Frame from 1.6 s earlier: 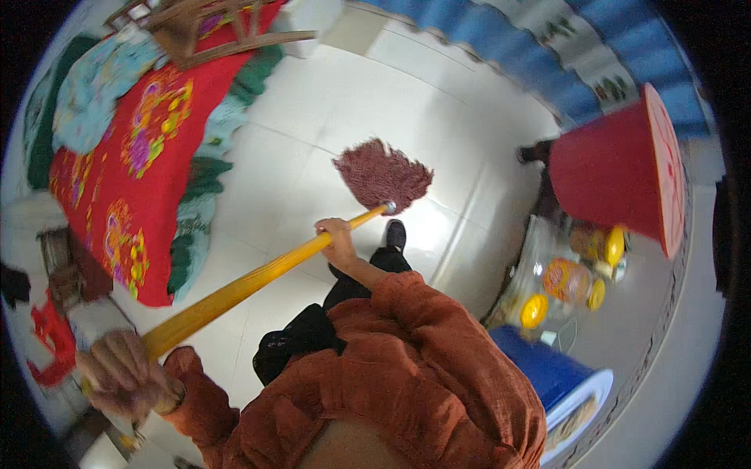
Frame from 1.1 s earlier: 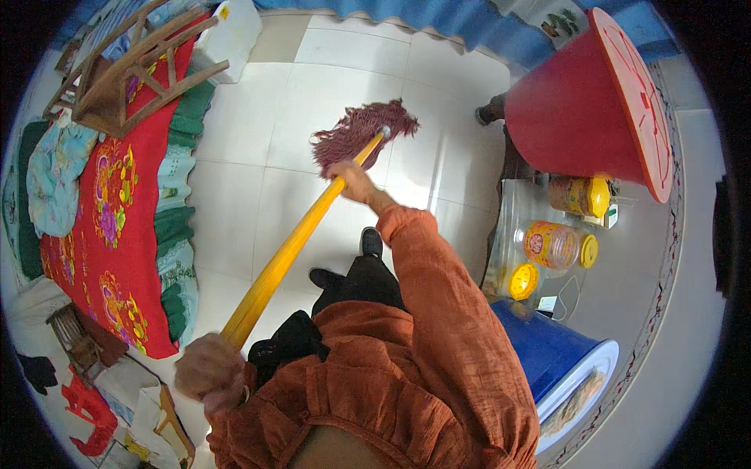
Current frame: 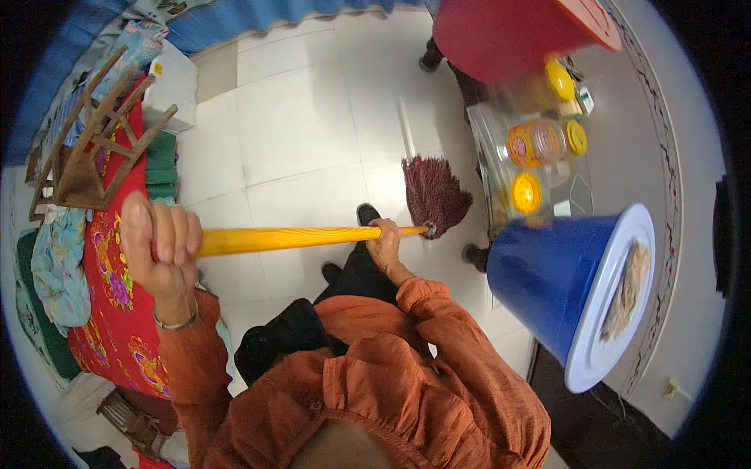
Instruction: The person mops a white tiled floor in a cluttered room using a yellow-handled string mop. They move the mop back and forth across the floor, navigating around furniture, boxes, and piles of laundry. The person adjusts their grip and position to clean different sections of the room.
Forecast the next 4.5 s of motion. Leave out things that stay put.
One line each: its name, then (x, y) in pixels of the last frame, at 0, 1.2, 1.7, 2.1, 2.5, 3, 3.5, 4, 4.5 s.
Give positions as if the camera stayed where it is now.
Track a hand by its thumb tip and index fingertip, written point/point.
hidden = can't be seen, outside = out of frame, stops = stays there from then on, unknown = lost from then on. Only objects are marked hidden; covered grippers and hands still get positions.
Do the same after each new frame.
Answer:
yellow-handled string mop: (334, 236) (386, 172) (384, 176) (403, 165) (405, 146) (404, 161) (412, 186) (408, 164) (388, 146)
left hand: (136, 200)/(149, 228) (308, 207)/(304, 207) (322, 216)/(324, 200) (354, 202)/(354, 192) (357, 189)/(356, 181) (347, 188)/(349, 180) (351, 190)/(355, 182) (355, 188)/(363, 179) (334, 202)/(334, 193)
right hand: (369, 229)/(372, 225) (414, 159)/(419, 150) (416, 160)/(422, 149) (425, 151)/(438, 138) (422, 133)/(426, 123) (426, 150)/(431, 147) (442, 178)/(454, 180) (441, 146)/(451, 143) (400, 133)/(403, 123)

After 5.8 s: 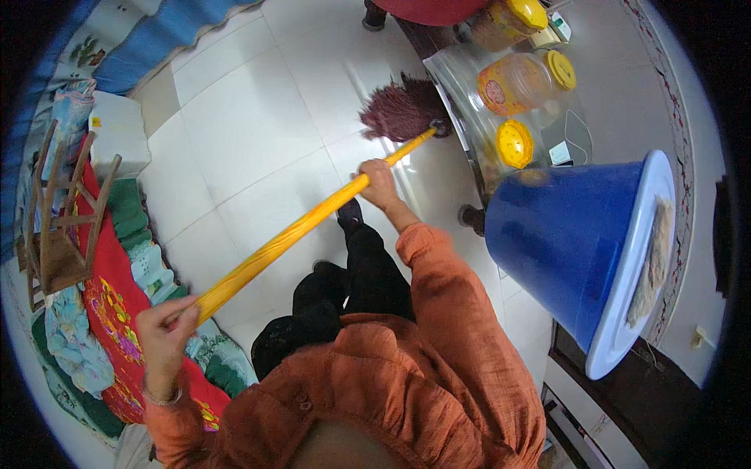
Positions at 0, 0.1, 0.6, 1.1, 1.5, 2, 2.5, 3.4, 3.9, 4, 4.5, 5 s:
yellow-handled string mop: (334, 203) (341, 222) (273, 318) (286, 394) (363, 393) (366, 441) (366, 460) (319, 363) (322, 468) outside outside outside
left hand: (191, 311)/(191, 302) (216, 322)/(214, 313) (178, 452)/(173, 449) outside outside outside outside outside outside outside outside outside
right hand: (353, 177)/(362, 177) (368, 187)/(374, 187) (304, 264)/(286, 241) (286, 341)/(282, 337) (354, 329)/(350, 327) (369, 376)/(364, 365) (365, 374)/(361, 370) (303, 269)/(302, 259) (308, 407)/(303, 403) (320, 430)/(317, 424) (375, 452)/(371, 451) (361, 434)/(355, 435)

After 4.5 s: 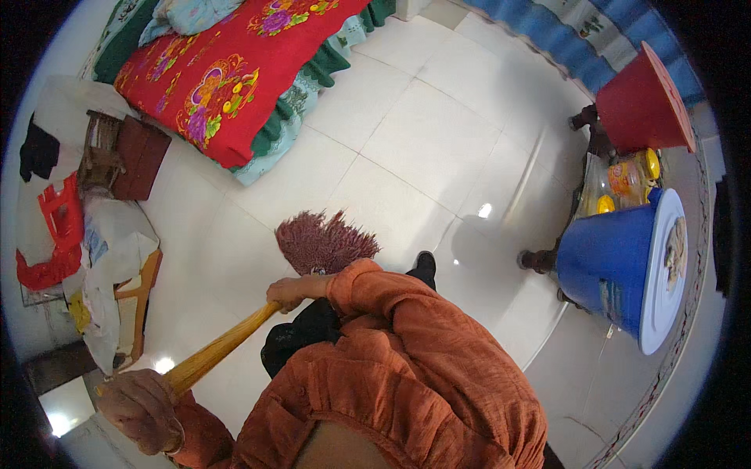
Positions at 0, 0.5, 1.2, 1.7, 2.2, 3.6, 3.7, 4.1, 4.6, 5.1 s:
yellow-handled string mop: (252, 322) (352, 248) (493, 212) (370, 297) (264, 337) (514, 389) (504, 394) (417, 391) (279, 377) (310, 411)
left hand: (125, 425)/(140, 414) outside/(247, 426) (524, 217)/(495, 235) (215, 418)/(229, 411) (147, 463)/(163, 454) (552, 434)/(531, 432) (540, 438)/(518, 436) outside outside outside
right hand: (284, 310)/(280, 304) (345, 247)/(336, 242) (462, 204)/(466, 198) (379, 264)/(374, 253) (274, 309)/(270, 304) (494, 365)/(498, 360) (485, 371)/(490, 363) (424, 354)/(429, 338) (299, 331)/(291, 317) (302, 369)/(305, 362)

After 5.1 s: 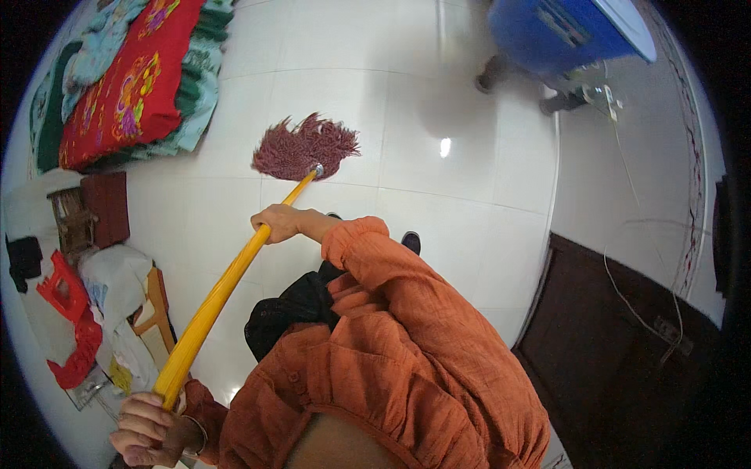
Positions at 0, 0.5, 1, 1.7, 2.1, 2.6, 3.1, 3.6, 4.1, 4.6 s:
yellow-handled string mop: (250, 251) (445, 234) (465, 282) (260, 347) (234, 384) (311, 367) (477, 361) (475, 386) (362, 395) (264, 415)
left hand: (134, 454)/(149, 440) (303, 426)/(311, 404) (463, 294)/(436, 320) (172, 446)/(179, 446) outside outside outside/(419, 460) (479, 443)/(465, 444) outside outside
right hand: (264, 242)/(263, 231) (422, 211)/(425, 206) (461, 270)/(466, 263) (290, 299)/(282, 296) (248, 352)/(240, 349) (312, 334)/(306, 326) (463, 309)/(468, 305) (468, 345)/(473, 348) (379, 338)/(381, 337) (264, 374)/(263, 371)

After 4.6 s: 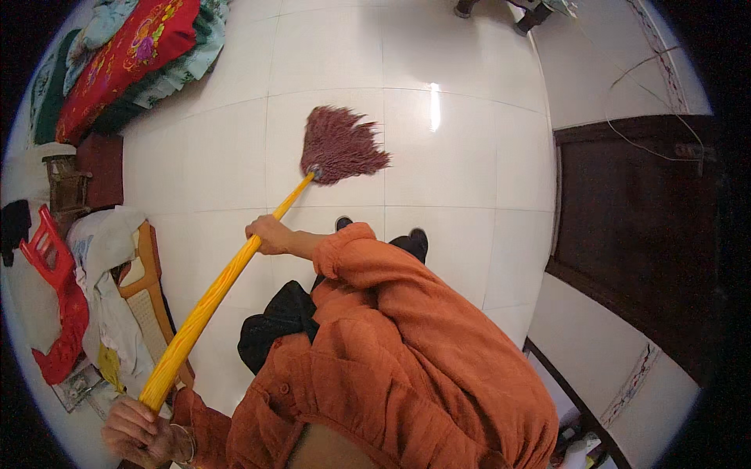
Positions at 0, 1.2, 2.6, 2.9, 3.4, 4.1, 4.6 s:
yellow-handled string mop: (241, 259) (525, 288) (321, 370) (348, 364) (421, 378) (355, 381) (214, 333)
left hand: (116, 442)/(140, 443) (562, 303)/(546, 309) outside outside outside (177, 450)/(181, 440) (111, 393)/(107, 376)
right hand: (255, 245)/(254, 238) (501, 270)/(503, 268) (316, 337)/(313, 334) (340, 330)/(338, 328) (411, 329)/(414, 327) (366, 323)/(371, 326) (235, 296)/(229, 291)

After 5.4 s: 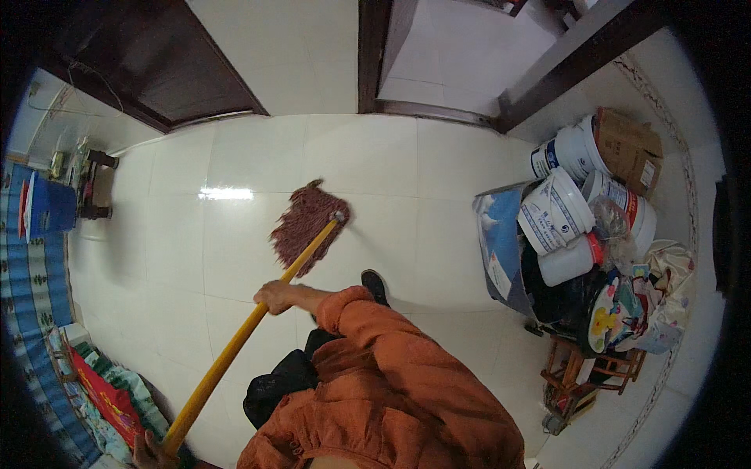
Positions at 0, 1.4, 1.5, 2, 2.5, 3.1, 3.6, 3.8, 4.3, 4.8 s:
yellow-handled string mop: (250, 325) (491, 167) (489, 170) (404, 189) (284, 266) (412, 313) (493, 379) (493, 383) (443, 400) (342, 421)
left hand: (140, 431)/(140, 429) (483, 152)/(477, 137) (482, 160)/(476, 143) (320, 225)/(307, 211) (135, 360)/(136, 364) (292, 425)/(280, 441) (499, 409)/(486, 416) (502, 399)/(493, 399) (425, 432)/(413, 429) outside
right hand: (273, 306)/(267, 305) (495, 181)/(499, 171) (494, 185)/(495, 176) (407, 201)/(411, 187) (295, 256)/(294, 251) (393, 288)/(399, 288) (471, 358)/(477, 358) (483, 370)/(487, 370) (439, 375)/(445, 379) (341, 396)/(347, 397)

